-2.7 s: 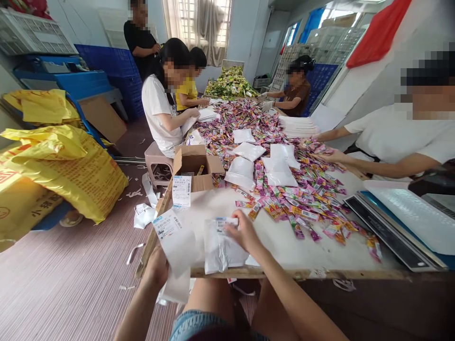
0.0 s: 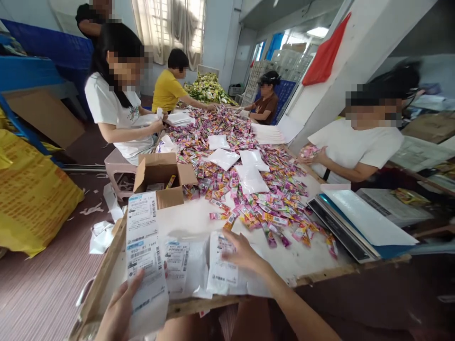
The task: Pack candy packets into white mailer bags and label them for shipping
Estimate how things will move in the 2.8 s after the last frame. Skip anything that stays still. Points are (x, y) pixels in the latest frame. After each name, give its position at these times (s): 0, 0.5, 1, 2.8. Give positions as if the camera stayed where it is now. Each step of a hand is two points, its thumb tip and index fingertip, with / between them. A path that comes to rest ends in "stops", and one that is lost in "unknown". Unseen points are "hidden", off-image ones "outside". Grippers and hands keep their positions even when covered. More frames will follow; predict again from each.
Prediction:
strip of shipping labels: hidden (139, 254) (142, 261) (134, 272)
white mailer bag: (236, 267) (249, 276) stops
white mailer bag: (250, 179) (252, 163) (197, 277) (205, 281)
right hand: (224, 245)/(227, 224) (259, 166)/(260, 166) (179, 231)/(183, 241) (192, 256)/(200, 245)

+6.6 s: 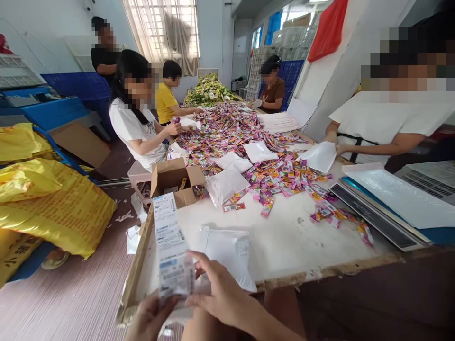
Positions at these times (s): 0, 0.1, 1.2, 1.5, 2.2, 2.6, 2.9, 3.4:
strip of shipping labels: (171, 246) (174, 248) (153, 254) (170, 250) (168, 255) (160, 253) (177, 251) (161, 268)
white mailer bag: (227, 254) (227, 254) (206, 257) (192, 270) stops
white mailer bag: (226, 185) (226, 185) (226, 185) (221, 185) (253, 250) (256, 257) (257, 264) (257, 264)
right hand: (192, 295)/(189, 260) (198, 288)/(187, 280) (202, 268)/(201, 239) (221, 195)/(231, 184) (275, 240)/(279, 240) (223, 261)/(223, 240) (200, 287)/(190, 280) (195, 302)/(183, 291)

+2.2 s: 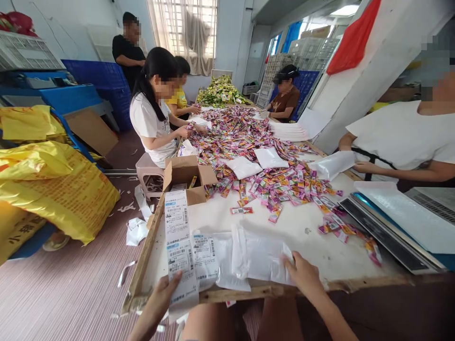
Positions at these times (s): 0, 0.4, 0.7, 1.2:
strip of shipping labels: (180, 248) (175, 245) (195, 246) (177, 260)
white mailer bag: (262, 254) (268, 260) (274, 268) (274, 268)
left hand: (185, 271)/(188, 277) (182, 273)/(184, 262) (194, 287)/(204, 280) (184, 266)/(187, 258)
right hand: (286, 247)/(288, 247) (234, 261)/(233, 240) (219, 283)/(209, 275) (210, 298)/(200, 285)

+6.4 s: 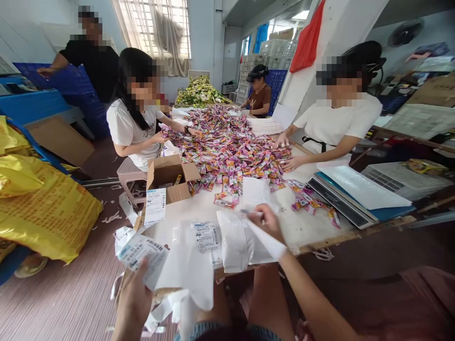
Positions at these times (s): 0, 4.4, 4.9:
strip of shipping labels: (144, 251) (133, 243) (156, 241)
white mailer bag: (257, 194) (257, 194) (208, 244)
shipping label: hidden (207, 244) (193, 246)
left hand: (149, 259)/(150, 251) (140, 263)/(144, 254) unknown
right hand: (254, 217)/(256, 217) (206, 223)/(210, 221) (232, 229)/(232, 229)

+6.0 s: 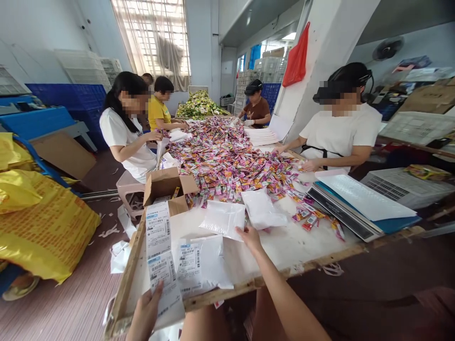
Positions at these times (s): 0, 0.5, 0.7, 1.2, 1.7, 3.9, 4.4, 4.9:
strip of shipping labels: (161, 260) (160, 262) (159, 263) (162, 262) (149, 266) (157, 270) (169, 259) (119, 266)
white mailer bag: (223, 219) (245, 218) (246, 209) (232, 264) (252, 273) stops
white mailer bag: (263, 208) (263, 208) (263, 208) (263, 208) (263, 208) (231, 231) (193, 271) (193, 271)
orange and pink candy packet: hidden hidden hidden (183, 226) (204, 208) hidden hidden hidden
right hand: (236, 226)/(241, 233) (256, 182)/(257, 183) (261, 177)/(262, 179) (216, 234)/(214, 235) (202, 214)/(199, 213) (228, 247)/(227, 245) (194, 307)/(194, 276) (207, 261)/(206, 266)

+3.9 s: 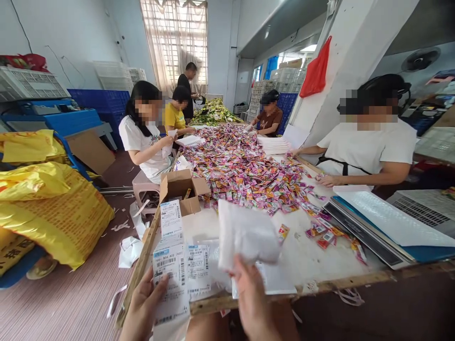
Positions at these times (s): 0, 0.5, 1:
strip of shipping labels: (171, 265) (183, 256) (135, 258)
white mailer bag: (247, 235) (215, 266) (215, 266)
left hand: (172, 273)/(168, 257) (185, 301)/(190, 293) (146, 275)/(151, 264)
right hand: (240, 252)/(238, 251) (205, 308)/(206, 276) (223, 261)/(221, 266)

